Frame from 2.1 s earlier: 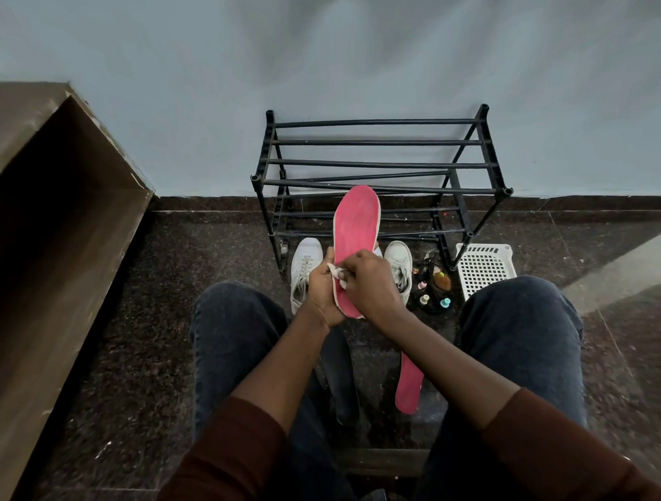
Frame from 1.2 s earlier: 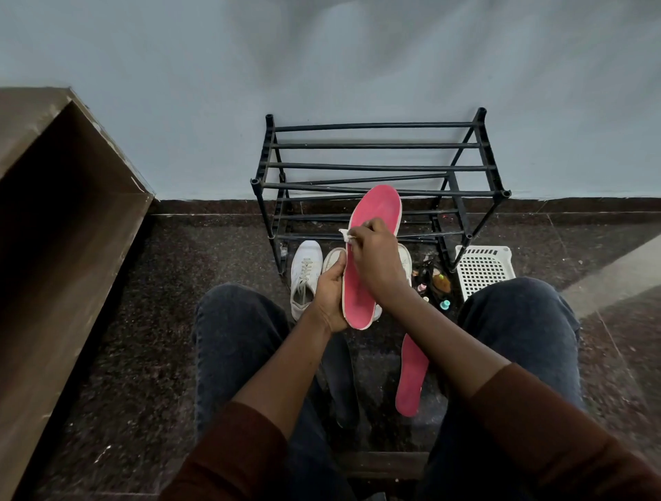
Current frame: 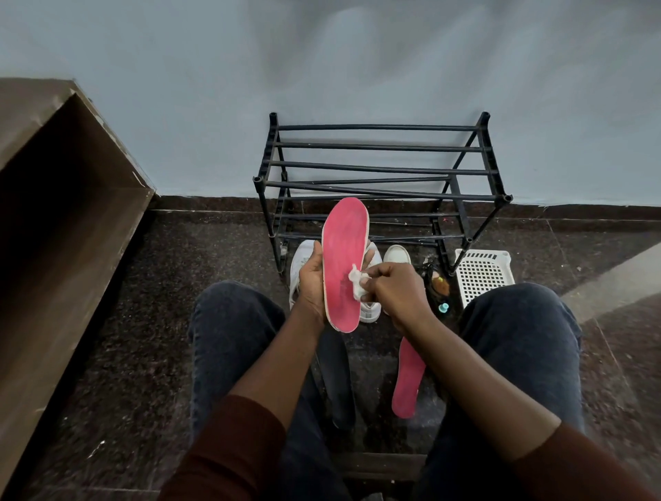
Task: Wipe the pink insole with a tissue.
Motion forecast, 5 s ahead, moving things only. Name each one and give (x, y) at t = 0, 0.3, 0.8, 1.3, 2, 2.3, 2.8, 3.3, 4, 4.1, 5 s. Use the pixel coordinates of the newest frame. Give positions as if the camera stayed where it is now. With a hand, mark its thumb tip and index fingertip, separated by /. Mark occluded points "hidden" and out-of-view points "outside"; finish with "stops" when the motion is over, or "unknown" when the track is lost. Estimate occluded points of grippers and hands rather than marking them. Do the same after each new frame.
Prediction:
white tissue: (358, 282) (348, 255) (338, 278) (346, 260) (340, 269) (334, 301) (343, 259) (347, 287) (344, 290) (346, 279) (351, 260)
left hand: (333, 236)/(371, 246) (325, 248)/(363, 250) (333, 246)/(361, 254) (339, 256)/(363, 256) (336, 255)/(368, 256) (331, 255)/(368, 262) (335, 249)/(367, 251) (334, 249)/(366, 257) (321, 246)/(356, 256) (321, 248)/(355, 256) (314, 249)/(350, 257)
right hand: (365, 283)/(360, 286) (347, 264)/(356, 260) (343, 275)/(337, 276) (353, 260)/(347, 257) (348, 267)/(341, 256) (346, 293)/(331, 286) (351, 254)/(342, 247) (354, 278)/(349, 274) (351, 289)/(347, 285) (351, 274)/(350, 273) (358, 252)/(355, 255)

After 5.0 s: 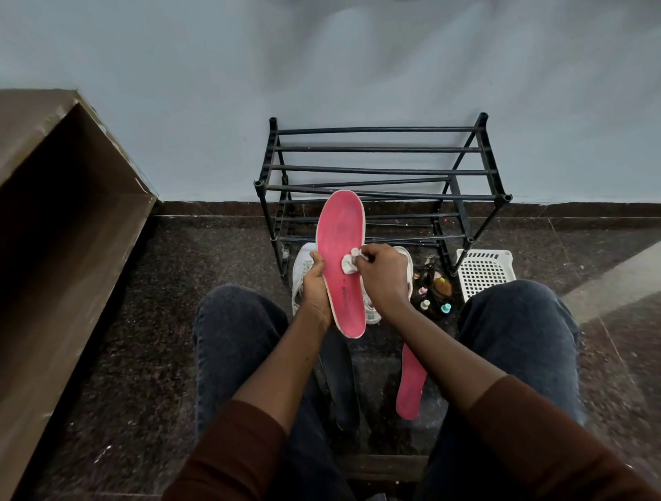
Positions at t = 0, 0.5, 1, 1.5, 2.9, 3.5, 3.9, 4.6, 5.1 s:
pink insole: (342, 263) (333, 259) (328, 260) (320, 254) (339, 266) (339, 270) (340, 291) (347, 301) (349, 308)
white tissue: (352, 261) (349, 293) (345, 301) (369, 284) (346, 268) (354, 296) (355, 315) (347, 251) (335, 302)
left hand: (315, 252)/(351, 258) (308, 250)/(347, 254) (304, 253)/(343, 250) (305, 240)/(329, 236) (303, 244)/(350, 248) (319, 243)/(351, 249) (319, 241)/(354, 247) (327, 253)/(363, 257) (328, 258)/(360, 266)
right hand: (358, 254)/(355, 257) (355, 291)/(358, 296) (351, 300)/(350, 291) (371, 284)/(370, 273) (356, 264)/(349, 255) (357, 299)/(351, 293) (361, 320)/(358, 310) (348, 252)/(346, 241) (336, 299)/(336, 298)

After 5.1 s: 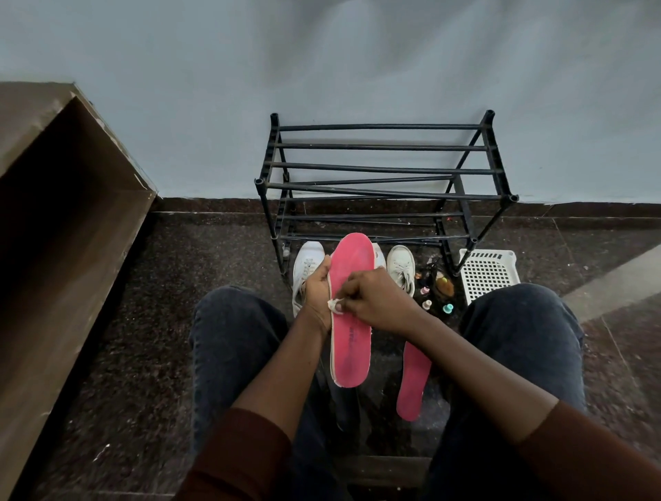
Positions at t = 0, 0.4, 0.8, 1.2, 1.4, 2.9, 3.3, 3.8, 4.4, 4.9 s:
white tissue: (337, 306) (338, 267) (337, 312) (334, 293) (340, 258) (339, 290) (350, 251) (347, 273) (352, 296) (362, 244)
left hand: (330, 259)/(362, 267) (357, 258)/(371, 260) (331, 258)/(367, 264) (331, 253)/(363, 260) (339, 256)/(366, 254) (333, 252)/(364, 268) (340, 260)/(372, 263) (344, 251)/(371, 265) (336, 254)/(367, 270) (332, 254)/(367, 264)
right hand: (338, 302)/(338, 301) (342, 259)/(340, 258) (337, 311)/(338, 308) (339, 289)/(337, 282) (346, 251)/(345, 252) (345, 295)/(339, 286) (354, 253)/(355, 252) (351, 277)/(354, 277) (356, 299)/(357, 300) (368, 247)/(365, 237)

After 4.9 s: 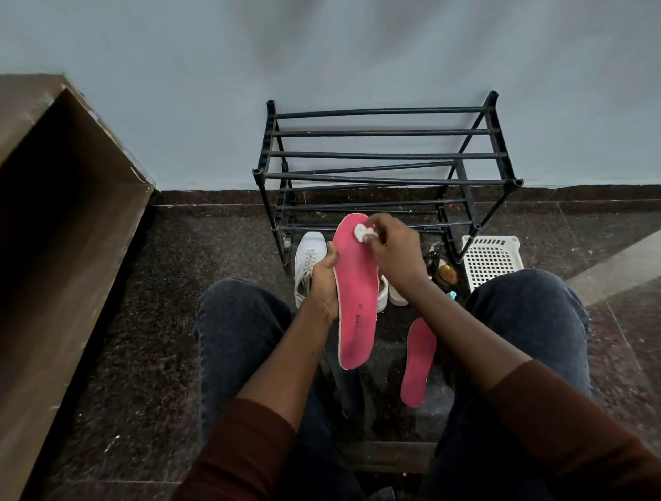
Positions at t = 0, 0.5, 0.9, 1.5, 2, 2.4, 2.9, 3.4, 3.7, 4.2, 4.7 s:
white tissue: (364, 233) (384, 246) (380, 260) (383, 259) (400, 223) (350, 269) (365, 228) (352, 276) (364, 232) (348, 273) (366, 237)
left hand: (334, 244)/(369, 253) (339, 238)/(373, 251) (378, 260)/(371, 261) (377, 266)/(372, 261) (341, 237)/(378, 250) (333, 240)/(378, 250) (340, 252)/(374, 252) (333, 241)/(370, 263) (333, 243)/(380, 246) (323, 235)/(375, 263) (341, 242)/(382, 247)
right hand: (369, 236)/(366, 226) (376, 253)/(380, 241) (367, 267)/(379, 258) (369, 254)/(377, 250) (403, 220)/(404, 217) (351, 287)/(341, 280) (367, 239)/(352, 217) (360, 297)/(347, 283) (367, 243)/(354, 220) (358, 286)/(349, 260) (374, 247)/(366, 213)

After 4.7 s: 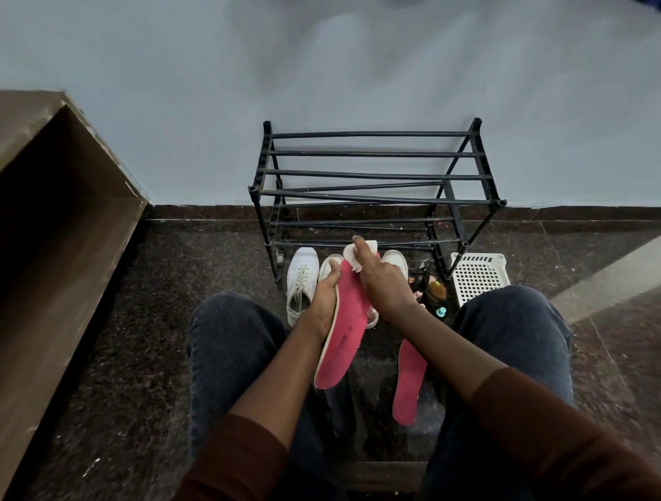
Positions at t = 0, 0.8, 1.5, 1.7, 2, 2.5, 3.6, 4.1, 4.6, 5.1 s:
pink insole: (349, 315) (348, 313) (349, 308) (351, 309) (352, 310) (351, 304) (343, 299) (345, 310) (347, 307) (347, 316)
white tissue: (358, 253) (363, 243) (350, 268) (359, 245) (358, 264) (351, 268) (376, 311) (342, 296) (365, 261) (338, 289)
left hand: (334, 258)/(374, 263) (339, 260)/(367, 264) (331, 261)/(362, 273) (336, 266)/(362, 272) (335, 266)/(364, 274) (330, 262)/(365, 273) (326, 261)/(344, 268) (324, 260)/(359, 270) (326, 253)/(365, 264) (319, 253)/(365, 266)
right hand: (366, 263)/(359, 230) (363, 252)/(357, 226) (350, 283)/(350, 276) (360, 255)/(355, 232) (362, 276)/(356, 260) (360, 288)/(352, 279) (394, 302)/(375, 307) (351, 303)/(345, 290) (382, 268)/(368, 255) (348, 309)/(335, 302)

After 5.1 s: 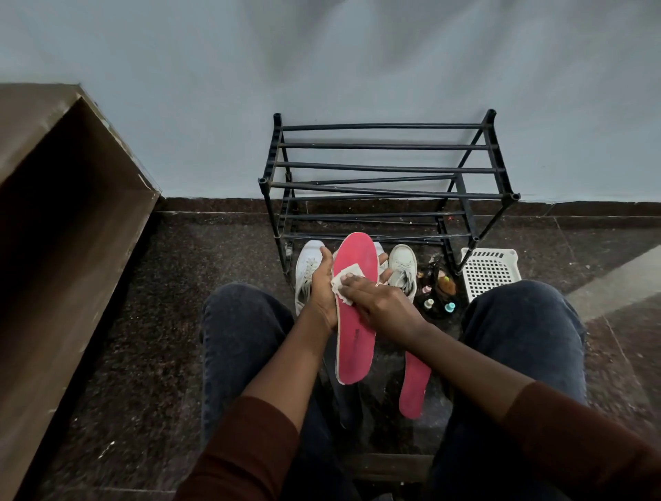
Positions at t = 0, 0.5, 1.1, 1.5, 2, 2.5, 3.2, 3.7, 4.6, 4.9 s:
white tissue: (347, 281) (350, 248) (338, 276) (340, 269) (372, 240) (352, 255) (351, 241) (352, 249) (352, 253) (368, 249)
left hand: (329, 245)/(374, 259) (341, 257)/(370, 256) (342, 250)/(372, 266) (337, 272)/(358, 274) (350, 258)/(382, 259) (331, 257)/(372, 260) (347, 252)/(378, 255) (349, 256)/(380, 260) (343, 251)/(380, 257) (343, 257)/(380, 261)
right hand: (356, 301)/(343, 293) (356, 260)/(345, 243) (352, 297)/(338, 283) (347, 288)/(335, 279) (372, 254)/(369, 241) (356, 270)/(347, 247) (355, 252)/(357, 230) (356, 277)/(356, 262) (353, 265)/(348, 245) (360, 269)/(364, 269)

